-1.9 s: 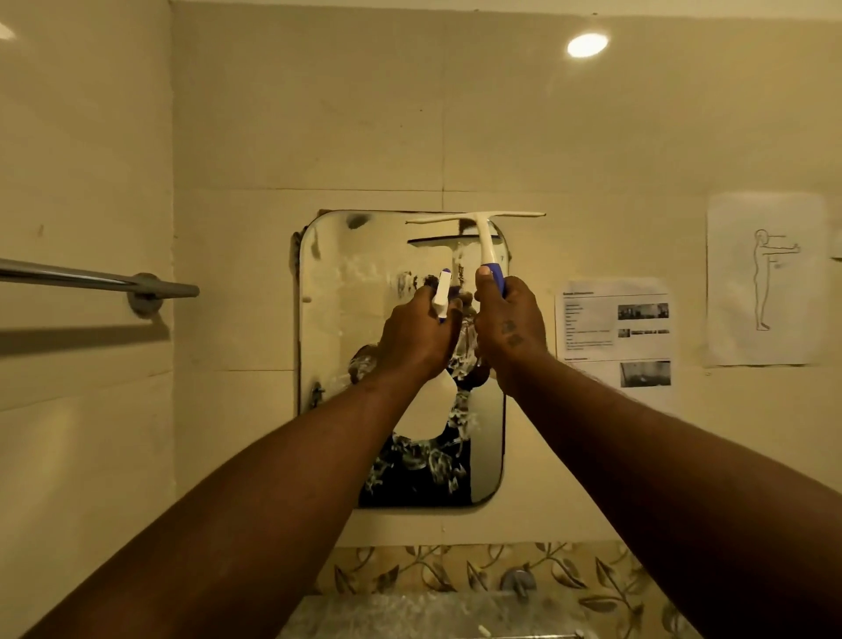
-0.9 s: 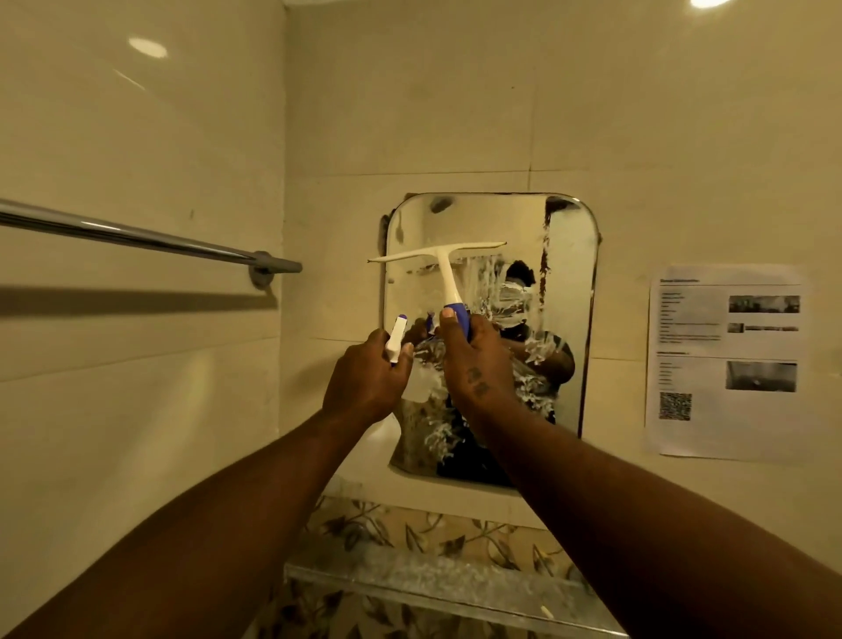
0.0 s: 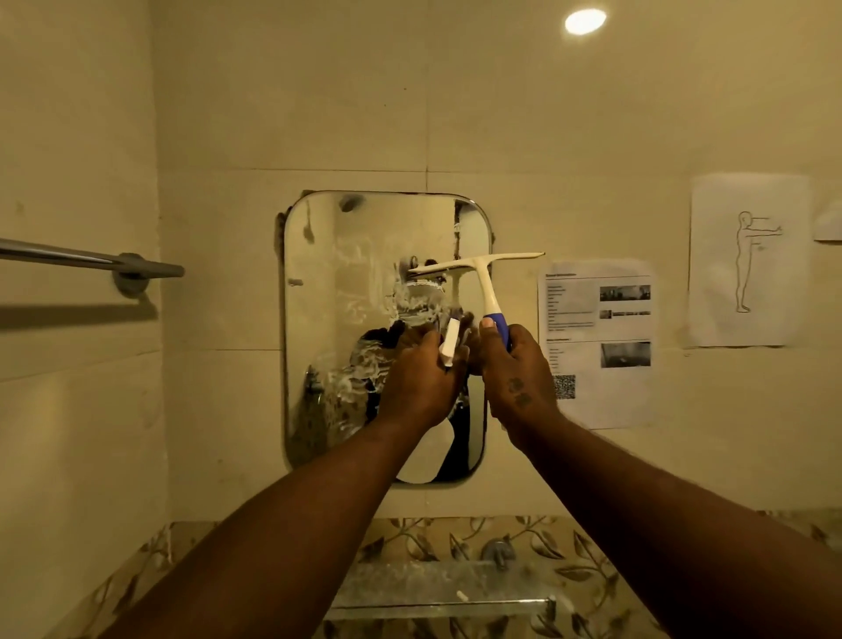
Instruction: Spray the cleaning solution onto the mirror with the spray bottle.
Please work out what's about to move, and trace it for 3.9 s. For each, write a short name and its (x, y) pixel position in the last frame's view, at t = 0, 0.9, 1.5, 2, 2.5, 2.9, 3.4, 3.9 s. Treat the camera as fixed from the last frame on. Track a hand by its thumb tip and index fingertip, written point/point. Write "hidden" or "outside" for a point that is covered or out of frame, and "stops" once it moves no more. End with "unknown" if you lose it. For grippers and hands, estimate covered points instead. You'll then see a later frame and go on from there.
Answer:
white squeegee with blue handle: (489, 292) (351, 322) (419, 325) (483, 337) (420, 355) (391, 364) (441, 371) (476, 379)
white spray bottle: (432, 424) (274, 477) (357, 489) (418, 509) (323, 543) (280, 559) (362, 577) (401, 602)
left hand: (465, 342)/(448, 340) (309, 390)/(295, 393) (394, 406)/(381, 404) (461, 424)/(438, 429) (360, 453)/(345, 460) (321, 465)/(307, 464) (406, 487)/(390, 487) (449, 509)/(427, 505)
right hand: (490, 317)/(484, 335) (353, 347)/(351, 373) (422, 352)/(417, 368) (485, 361)/(481, 381) (423, 382)/(419, 399) (394, 391)/(391, 408) (444, 399)/(441, 418) (479, 406)/(477, 425)

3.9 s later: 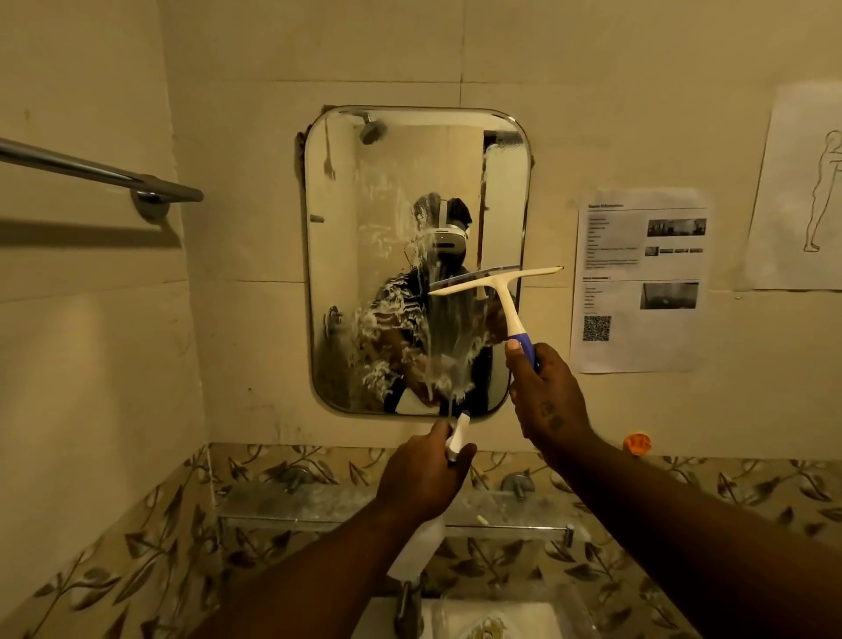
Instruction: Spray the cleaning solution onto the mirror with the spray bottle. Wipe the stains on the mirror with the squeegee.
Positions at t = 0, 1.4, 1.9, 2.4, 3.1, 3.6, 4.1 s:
white squeegee with blue handle: (510, 312) (492, 146) (491, 131) (486, 143) (484, 229) (472, 332) (470, 440)
white spray bottle: (426, 520) (402, 337) (419, 313) (422, 314) (414, 361) (398, 439) (383, 476)
left hand: (475, 441)/(452, 436) (437, 252)/(421, 240) (458, 233)/(435, 226) (463, 240)/(439, 237) (449, 281)/(435, 274) (433, 363)/(424, 361) (418, 394)/(406, 394)
right hand: (513, 340)/(509, 360) (489, 172)/(507, 136) (490, 153)/(506, 117) (482, 167)/(500, 130) (482, 259)/(500, 227) (464, 368)/(484, 331) (465, 468)/(480, 436)

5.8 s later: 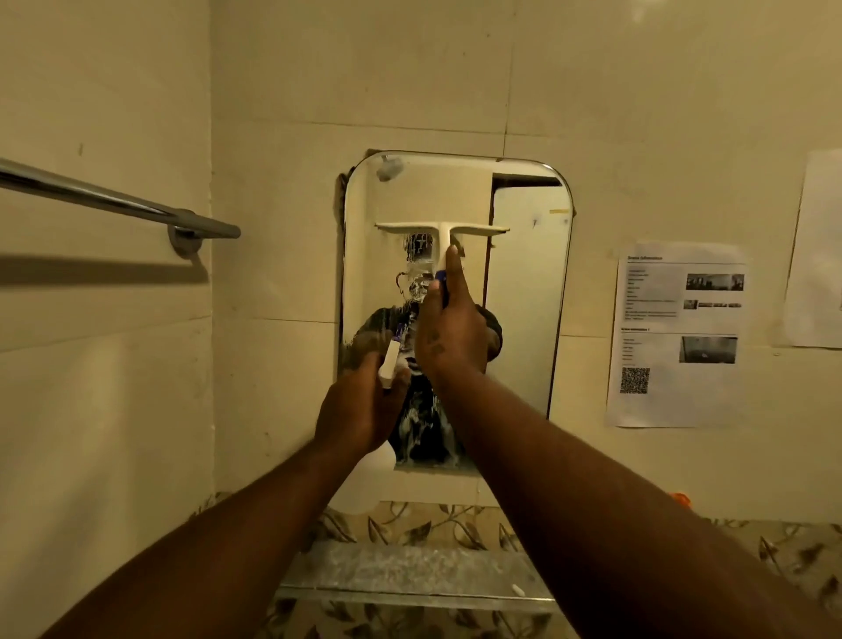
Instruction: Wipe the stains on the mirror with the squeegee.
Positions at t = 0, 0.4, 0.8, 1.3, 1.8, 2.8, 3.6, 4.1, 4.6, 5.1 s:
white squeegee with blue handle: (443, 252) (438, 351) (432, 446) (425, 493) (395, 215) (376, 406) (387, 497) (451, 520) (467, 314) (445, 170)
white spray bottle: (368, 451) (353, 489) (345, 508) (335, 509) (324, 410) (291, 491) (297, 524) (338, 511) (370, 416) (389, 315)
left hand: (407, 362)/(388, 354) (391, 404)/(377, 405) (384, 421)/(370, 419) (372, 418)/(357, 419) (360, 320)/(342, 320) (332, 401)/(321, 404) (340, 433)/(326, 433) (379, 418)/(367, 420) (408, 327)/(394, 318) (421, 242)/(406, 241)
right hand: (436, 281)/(459, 246) (427, 389)/(450, 351) (424, 494)/(444, 451) (415, 536)/(434, 491) (389, 243)/(410, 208) (366, 453)/(386, 411) (380, 550)/(395, 500) (449, 563)/(457, 518) (468, 344)/(483, 310) (442, 195)/(456, 164)

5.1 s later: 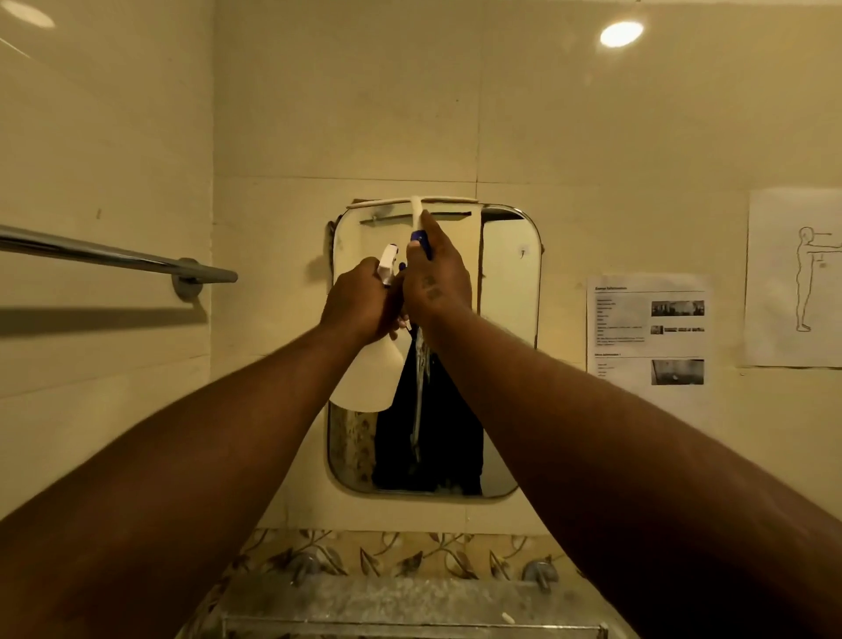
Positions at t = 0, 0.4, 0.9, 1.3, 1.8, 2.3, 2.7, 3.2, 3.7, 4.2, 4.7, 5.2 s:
white squeegee with blue handle: (417, 220) (479, 234) (527, 240) (481, 237) (390, 236) (386, 258) (454, 240) (500, 263) (506, 322) (505, 402) (504, 485) (510, 548)
white spray bottle: (372, 349) (431, 352) (478, 357) (439, 355) (355, 353) (347, 383) (412, 376) (471, 394) (469, 469) (468, 538) (457, 605) (445, 613)
left hand: (400, 282)/(386, 281) (462, 278)/(447, 278) (515, 279)/(501, 285) (473, 288)/(458, 287) (380, 290)/(369, 290) (373, 326)/(365, 318) (442, 304)/(435, 305) (496, 329)/(490, 333) (499, 402)/(490, 395) (494, 446)/(492, 464) (491, 510)/(480, 496) (479, 516)/(469, 504)
right hand: (415, 242)/(427, 214) (481, 253)/(491, 227) (531, 258)/(538, 233) (487, 256)/(492, 232) (386, 251)/(398, 226) (382, 277)/(395, 248) (457, 259)/(464, 230) (505, 282)/(511, 253) (508, 353)/(519, 319) (507, 441)/(518, 405) (506, 531)/(517, 492) (510, 579)/(520, 543)

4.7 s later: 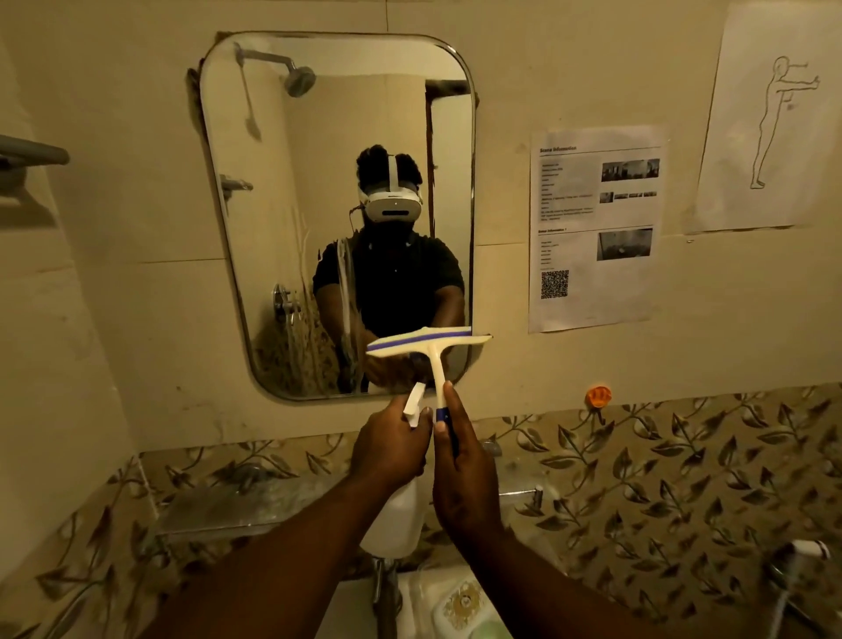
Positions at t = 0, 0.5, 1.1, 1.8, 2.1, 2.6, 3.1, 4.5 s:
white squeegee with blue handle: (438, 377) (447, 435) (352, 135) (327, 49) (327, 94) (334, 180) (334, 265) (367, 444)
white spray bottle: (397, 491) (385, 501) (326, 294) (314, 223) (312, 260) (317, 337) (316, 416) (327, 551)
left hand: (429, 403)/(420, 390) (415, 409)/(407, 399) (342, 180)/(336, 179) (312, 98)/(316, 128) (314, 140)/(317, 163) (324, 226)/(326, 232) (330, 309)/(339, 320) (359, 486)/(354, 464)
right hand: (440, 421)/(452, 382) (447, 463)/(458, 430) (353, 173)/(370, 133) (327, 85)/(347, 46) (326, 130)/(347, 91) (333, 217)/(355, 180) (333, 306)/(354, 268) (358, 480)/(376, 444)

